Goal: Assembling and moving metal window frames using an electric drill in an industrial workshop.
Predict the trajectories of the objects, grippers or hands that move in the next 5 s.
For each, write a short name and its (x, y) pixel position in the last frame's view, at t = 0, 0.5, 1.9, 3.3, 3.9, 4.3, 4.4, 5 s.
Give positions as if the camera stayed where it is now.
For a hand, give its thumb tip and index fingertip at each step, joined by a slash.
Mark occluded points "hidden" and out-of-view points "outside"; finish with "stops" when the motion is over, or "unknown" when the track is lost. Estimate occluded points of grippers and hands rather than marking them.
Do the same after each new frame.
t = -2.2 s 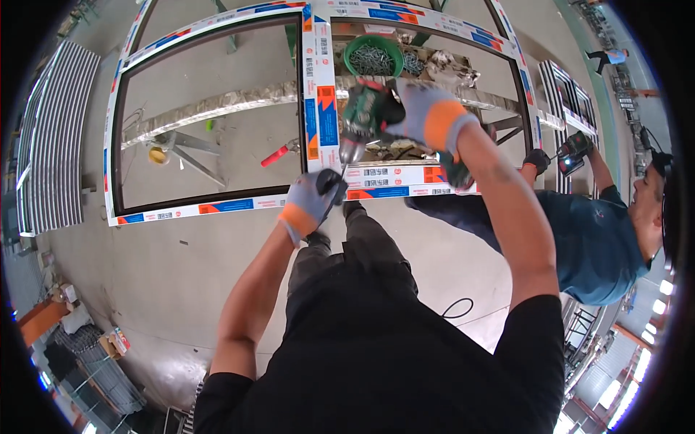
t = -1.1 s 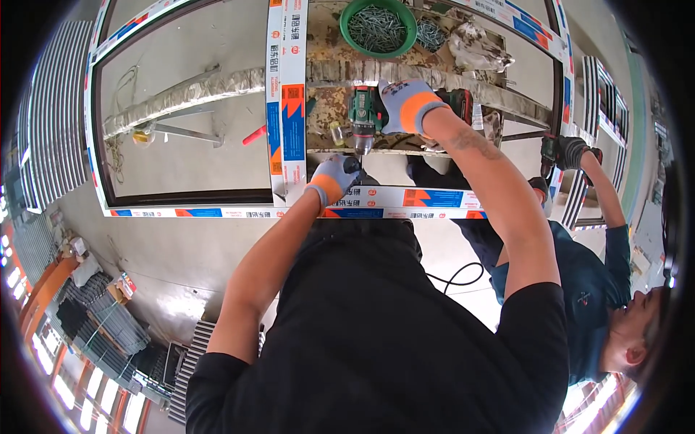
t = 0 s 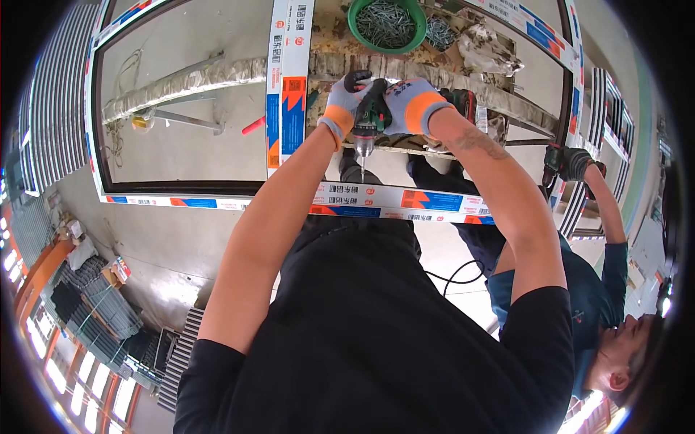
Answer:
green cordless drill: (371, 113) (377, 111) (377, 123) (374, 132) (375, 135) (385, 134) (391, 137) (378, 91)
left hand: (377, 80)/(374, 77) (384, 83)/(381, 87) (380, 99)/(378, 99) (365, 119)/(354, 102) (374, 113)/(365, 110) (355, 191)/(345, 165) (355, 200)/(351, 176) (356, 201)/(352, 182)
right hand: (390, 126)/(397, 102) (394, 122)/(404, 108) (389, 129)/(399, 119) (393, 145)/(397, 113) (387, 144)/(392, 115) (398, 158)/(407, 119) (398, 160)/(410, 121) (369, 99)/(382, 102)

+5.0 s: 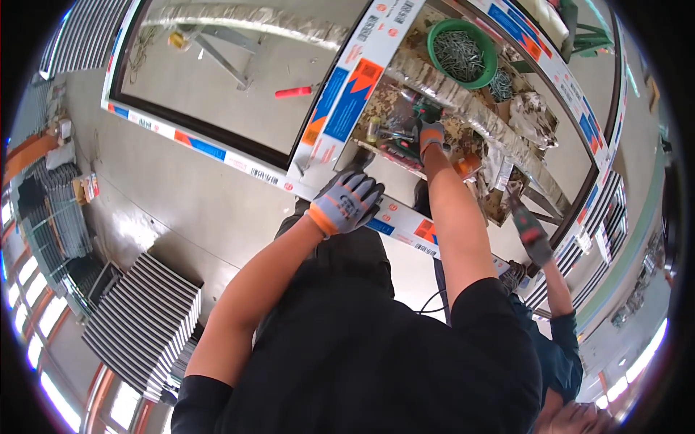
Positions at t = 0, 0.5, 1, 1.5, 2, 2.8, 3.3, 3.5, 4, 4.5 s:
taped metal window frame: (350, 87) (350, 87) (407, 48) (467, 12) outside outside hidden hidden outside hidden
left hand: (374, 211)/(378, 190) (296, 229)/(298, 216) (227, 286)/(230, 288) (210, 244)/(213, 244) (176, 230)/(181, 228) (96, 122)/(99, 121) (119, 51)/(119, 53) (136, 4)/(136, 5) outside unknown
right hand: (412, 116)/(422, 125) (448, 145)/(449, 139) (439, 190)/(435, 180) (416, 200)/(436, 198) (167, 74)/(168, 55) (153, 14)/(161, 2) outside outside outside outside

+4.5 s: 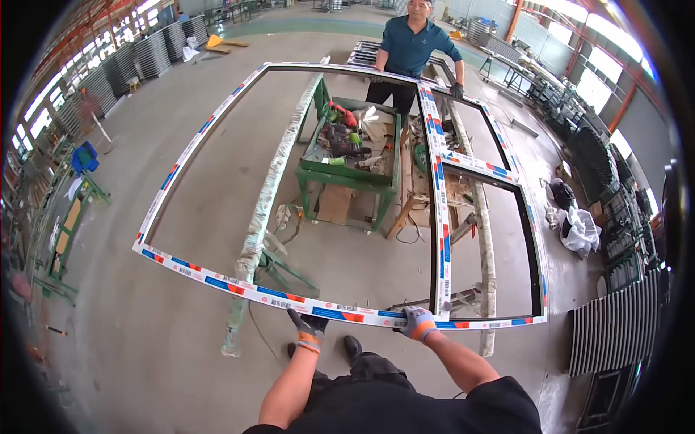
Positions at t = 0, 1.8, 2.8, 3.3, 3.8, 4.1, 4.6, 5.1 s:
taped metal window frame: (437, 179) (425, 115) (380, 187) (388, 184) (398, 175) stops
left hand: (288, 307)/(306, 296) (306, 316)/(299, 270) (297, 328)/(299, 314) (303, 320)/(304, 314) (238, 382)/(228, 369) (175, 404)/(167, 396) (155, 367)/(151, 364) (145, 325)/(145, 329)

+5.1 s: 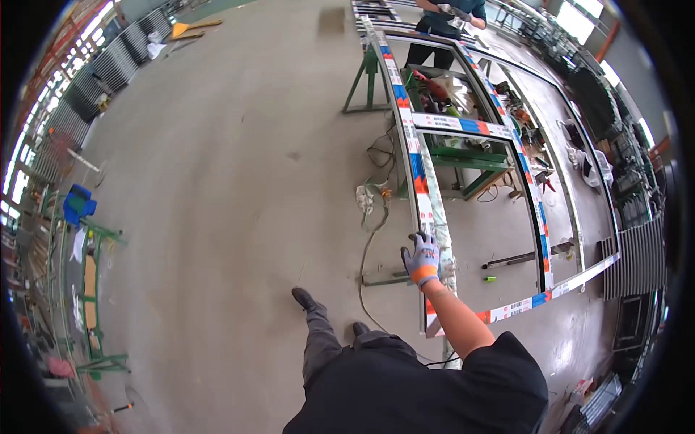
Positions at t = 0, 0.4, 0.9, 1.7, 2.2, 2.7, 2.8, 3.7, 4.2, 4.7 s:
white wiping cloth: hidden hidden hidden (472, 114) (481, 130) (481, 143) (487, 121) (446, 123) (496, 132) (501, 131)
left hand: (283, 385)/(285, 389) (217, 275)/(218, 279) (248, 195)/(248, 199) (300, 93)/(299, 96) (295, 112)/(292, 114) (293, 96)/(290, 99) (311, 92)/(308, 95) (376, 61)/(377, 65) (366, 69)/(367, 71) (371, 60)/(367, 62)
right hand: (406, 248)/(414, 236) (418, 234)/(424, 233) (421, 180)/(428, 181) (430, 170)/(435, 177) (465, 132)/(473, 140) (470, 145)/(475, 151) (476, 125)/(484, 129) (441, 134)/(449, 139) (494, 135)/(501, 141) (498, 131)/(504, 138)

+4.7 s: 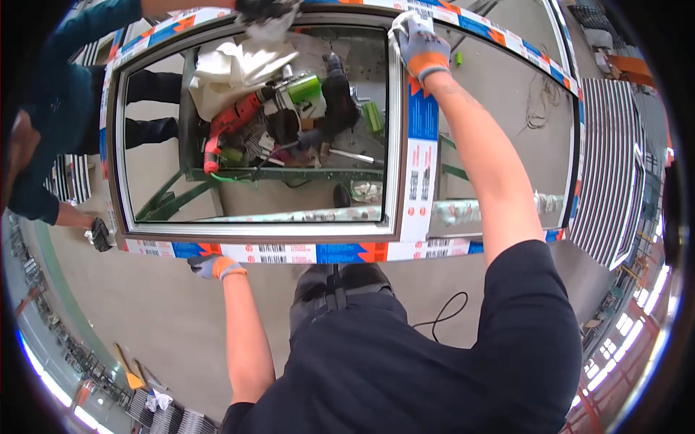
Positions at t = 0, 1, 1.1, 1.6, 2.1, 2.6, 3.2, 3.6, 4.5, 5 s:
white wiping cloth: (404, 27) (355, 229) (352, 227) (383, 226) (377, 234) (291, 240) (206, 239) (221, 237) (184, 243) (197, 247)
left hand: (194, 253)/(195, 254) (227, 276)/(230, 265) (229, 273)/(231, 262) (224, 233)/(221, 230) (225, 236)/(220, 234) (211, 257)/(207, 254) (250, 291)/(248, 288) (263, 316)/(269, 317) (240, 309)/(247, 309) (221, 298)/(229, 298)
right hand: (397, 31)/(407, 23) (345, 229)/(361, 220) (337, 230)/(353, 220) (373, 236)/(376, 228) (371, 240)/(373, 237) (304, 250)/(310, 241) (223, 246)/(224, 238) (238, 244)/(242, 237) (197, 244)/(204, 237) (215, 254)/(218, 246)

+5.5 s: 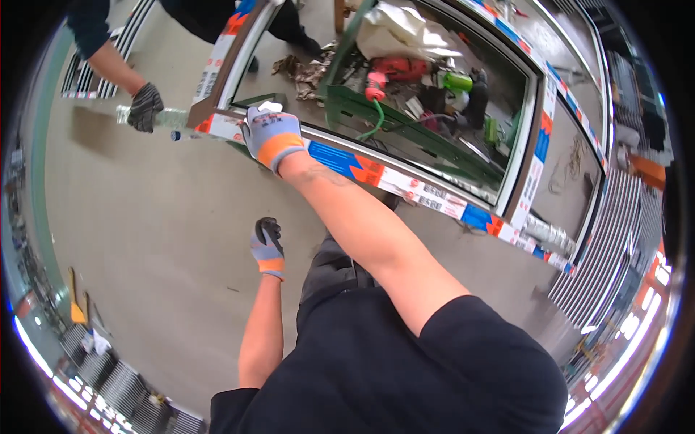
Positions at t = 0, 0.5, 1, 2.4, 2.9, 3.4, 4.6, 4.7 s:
white wiping cloth: (266, 111) (434, 171) (471, 186) (401, 160) (422, 176) (500, 210) (502, 28) (535, 57)
left hand: (266, 222)/(275, 224) (284, 165)/(287, 157) (330, 148)/(337, 136) (345, 156)/(361, 141) (377, 171)/(394, 162) (416, 201)/(432, 191) (426, 210)/(431, 191) (430, 210)/(434, 191)
right hand: (260, 134)/(265, 130) (417, 185)/(421, 178) (454, 189)/(457, 190) (400, 186)/(399, 184) (423, 199)/(423, 196) (494, 215)/(499, 216) (488, 31)/(490, 30) (522, 59)/(524, 54)

